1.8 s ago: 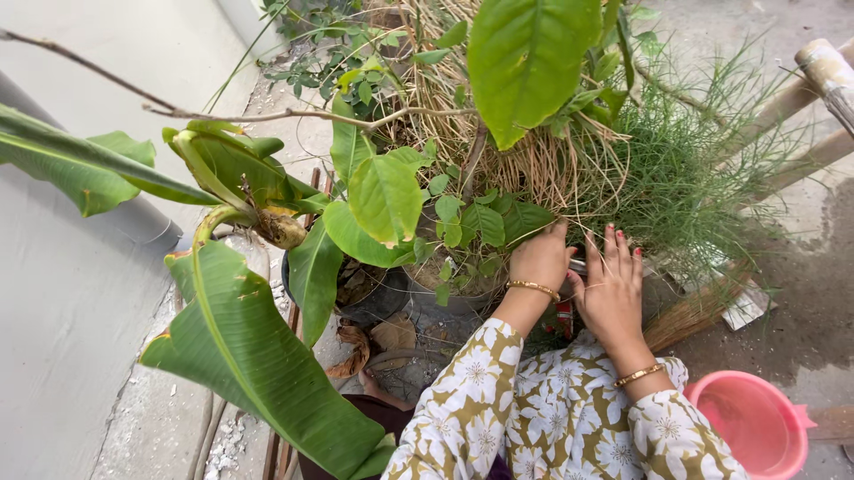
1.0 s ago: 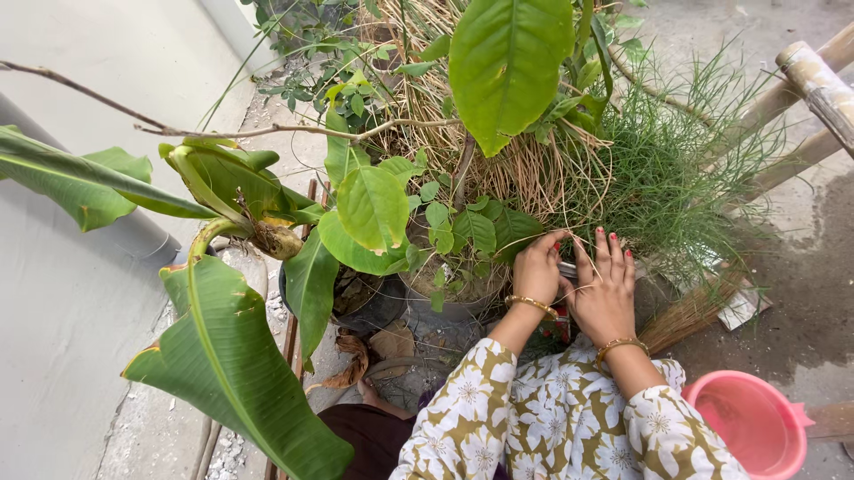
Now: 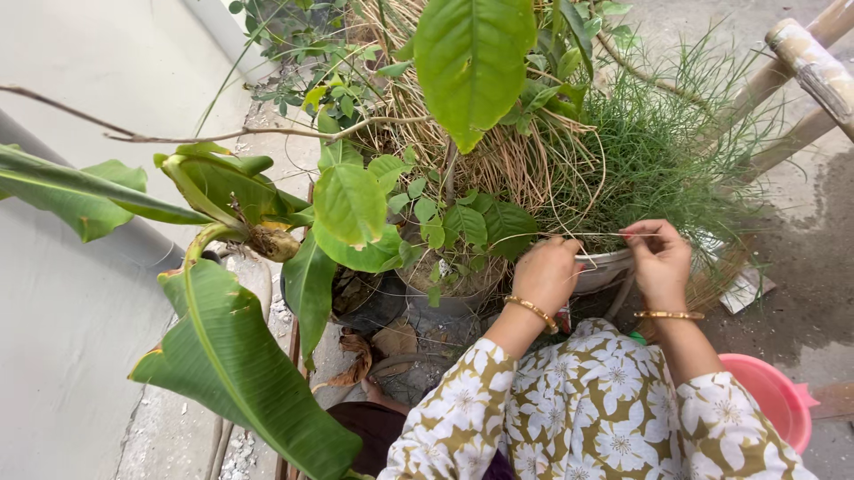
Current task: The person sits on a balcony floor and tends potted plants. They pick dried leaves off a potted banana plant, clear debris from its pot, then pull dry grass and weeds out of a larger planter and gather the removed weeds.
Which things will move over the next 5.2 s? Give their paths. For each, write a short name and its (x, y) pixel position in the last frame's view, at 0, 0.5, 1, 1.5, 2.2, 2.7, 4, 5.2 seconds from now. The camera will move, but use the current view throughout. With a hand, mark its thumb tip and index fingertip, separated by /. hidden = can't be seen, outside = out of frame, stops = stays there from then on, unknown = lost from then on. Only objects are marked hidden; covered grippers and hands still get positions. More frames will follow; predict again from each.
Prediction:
left hand: (583, 266)/(580, 249) (580, 224)/(581, 223) (557, 290)/(558, 288) (695, 393)/(687, 383) (563, 288)/(568, 265) (639, 253)/(640, 214) (575, 278)/(567, 267) (599, 240)/(607, 259)
right hand: (625, 230)/(627, 226) (618, 233)/(621, 225) (604, 239)/(609, 231) (596, 236)/(606, 234) (642, 233)/(647, 227) (685, 281)/(689, 272) (627, 304)/(617, 310) (631, 216)/(635, 229)

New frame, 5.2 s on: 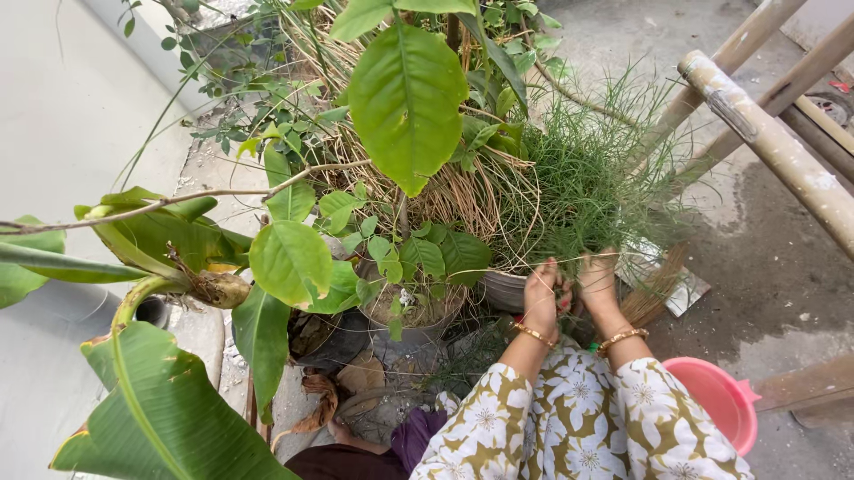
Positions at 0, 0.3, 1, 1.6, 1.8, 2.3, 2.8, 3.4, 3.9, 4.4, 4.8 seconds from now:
left hand: (549, 258)/(558, 275) (552, 287)/(556, 306) (507, 319)/(488, 319) (554, 286)/(548, 261) (568, 272)/(580, 249) (571, 248)/(579, 244) (535, 289)/(543, 289) (492, 317)/(489, 306) (532, 319)/(516, 259) stops
right hand: (576, 233)/(581, 245) (577, 229)/(576, 232) (576, 231)/(590, 233) (580, 232)/(610, 220) (579, 240)/(593, 226) (580, 242)/(598, 235) (589, 241)/(614, 225) (566, 269)/(597, 243) (574, 244)/(572, 241) (566, 261)/(564, 249) (549, 251)/(556, 226)

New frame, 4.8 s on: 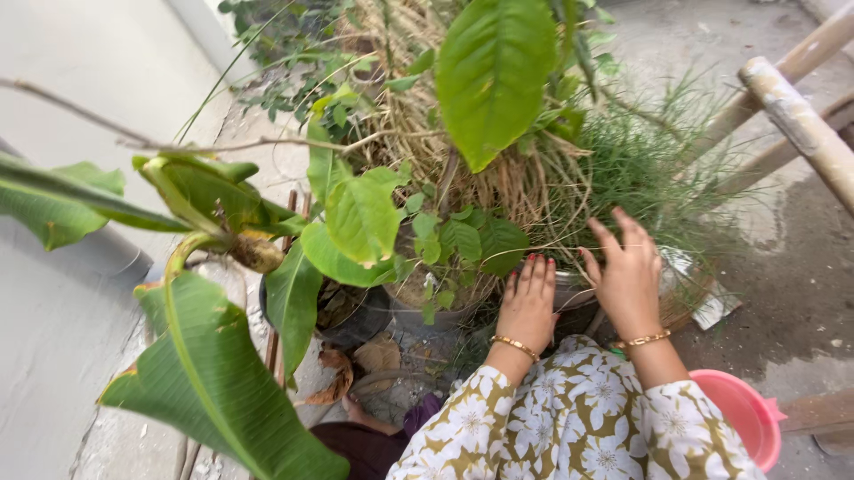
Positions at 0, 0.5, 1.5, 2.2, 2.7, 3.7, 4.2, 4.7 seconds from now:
left hand: (555, 315)/(548, 260) (542, 308)/(542, 264) (535, 309)/(536, 267) (559, 287)/(555, 254) (572, 254)/(570, 220) (537, 274)/(550, 258) (555, 296)/(559, 283) (583, 262)/(587, 258)
right hand: (586, 252)/(596, 227) (634, 273)/(628, 260) (564, 251)/(563, 247) (580, 244)/(583, 243) (595, 241)/(600, 243) (597, 236)/(601, 233) (597, 237)/(600, 235) (589, 234)/(589, 229)

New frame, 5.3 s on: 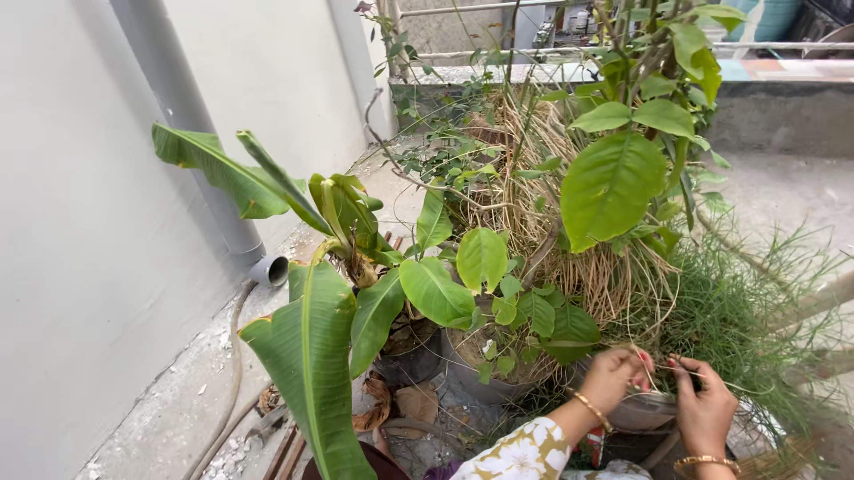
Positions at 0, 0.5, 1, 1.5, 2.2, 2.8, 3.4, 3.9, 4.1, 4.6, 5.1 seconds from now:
bunch of green grass weeds: (581, 456) (581, 456) (581, 456) (581, 456) (581, 456) (581, 456) (581, 456) (581, 456) (556, 438) (553, 428) (577, 415)
left hand: (647, 354)/(656, 364) (579, 439)/(590, 421) (647, 438)/(651, 381) (624, 465)/(639, 392) (622, 462)/(638, 391) (629, 453)/(644, 387) (652, 441)/(652, 388) (581, 447)/(587, 429) (533, 459)/(537, 435) (521, 434)/(521, 433) (575, 421)/(572, 411)
right hand: (678, 360)/(680, 356) (683, 362)/(697, 353) (763, 361)/(772, 347) (702, 349)/(709, 342) (691, 357)/(704, 348) (710, 355)/(712, 351) (773, 472)/(765, 466) (581, 466)/(578, 458) (566, 477)/(580, 439) outside/(540, 441) (607, 414)/(596, 409)

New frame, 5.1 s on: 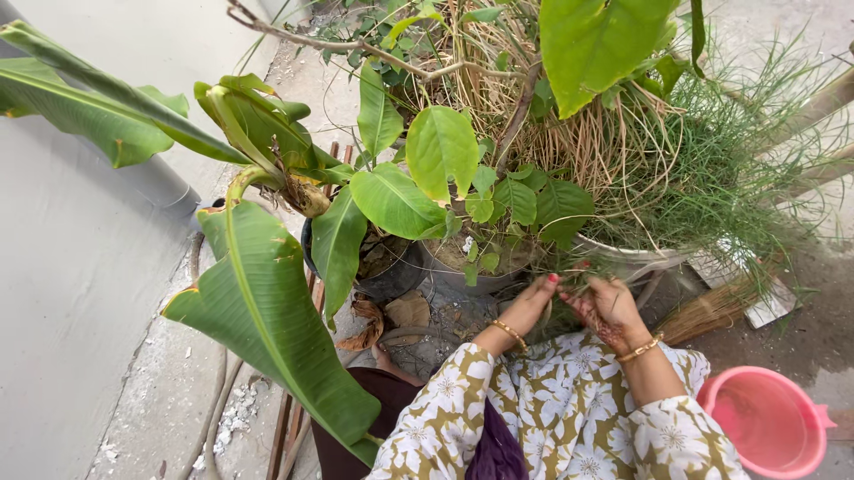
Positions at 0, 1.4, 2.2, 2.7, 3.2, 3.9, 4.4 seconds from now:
bunch of green grass weeds: (567, 283) (604, 280) (631, 280) (600, 282) (604, 291) (698, 283) (645, 285)
left hand: (556, 283)/(551, 274) (559, 323)/(551, 272) (531, 328)/(532, 313) (547, 315)/(541, 308) (538, 286)/(543, 274) (577, 335)/(575, 275) (541, 339)/(539, 309)
right hand: (585, 269)/(574, 267) (600, 281)/(587, 284) (609, 281)/(609, 285) (587, 285)/(584, 280) (589, 287)/(584, 288) (682, 274)/(660, 288) (632, 278)/(611, 286)

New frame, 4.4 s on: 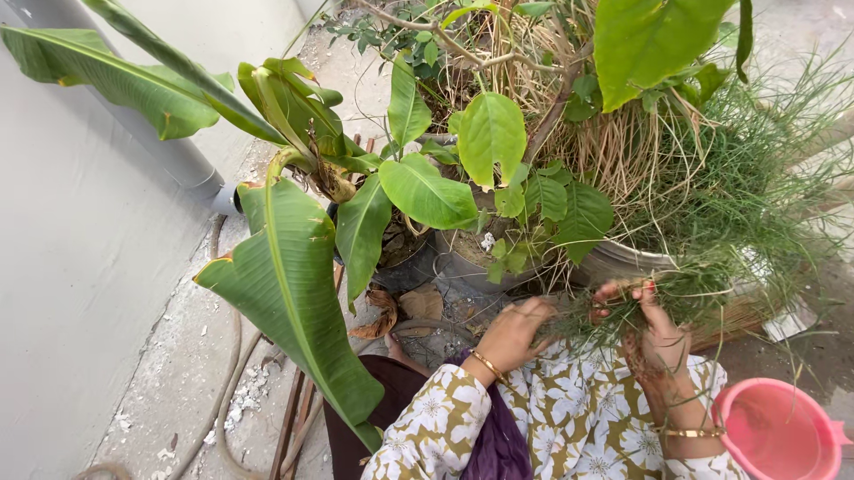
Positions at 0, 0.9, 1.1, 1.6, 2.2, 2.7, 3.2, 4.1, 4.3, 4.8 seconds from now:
bunch of green grass weeds: (667, 293) (695, 282) (703, 292) (588, 306) (673, 268) (695, 284) (692, 280) (601, 293) (579, 301) (554, 305)
left hand: (556, 341)/(555, 311) (528, 330)/(516, 304) (539, 328)/(523, 324) (552, 317)/(536, 333) (540, 315)/(529, 330) (473, 271)/(480, 289) (579, 365)/(569, 294) (555, 352)/(557, 337) (553, 340)/(550, 329) (579, 324)/(536, 298)
right hand: (653, 286)/(631, 293) (673, 272)/(657, 281) (673, 276)/(659, 281) (592, 294)/(594, 285) (660, 255)/(645, 263) (681, 270)/(669, 270) (664, 269)/(657, 270) (592, 291)/(585, 289) (563, 301)/(552, 297) (528, 348)/(526, 322)

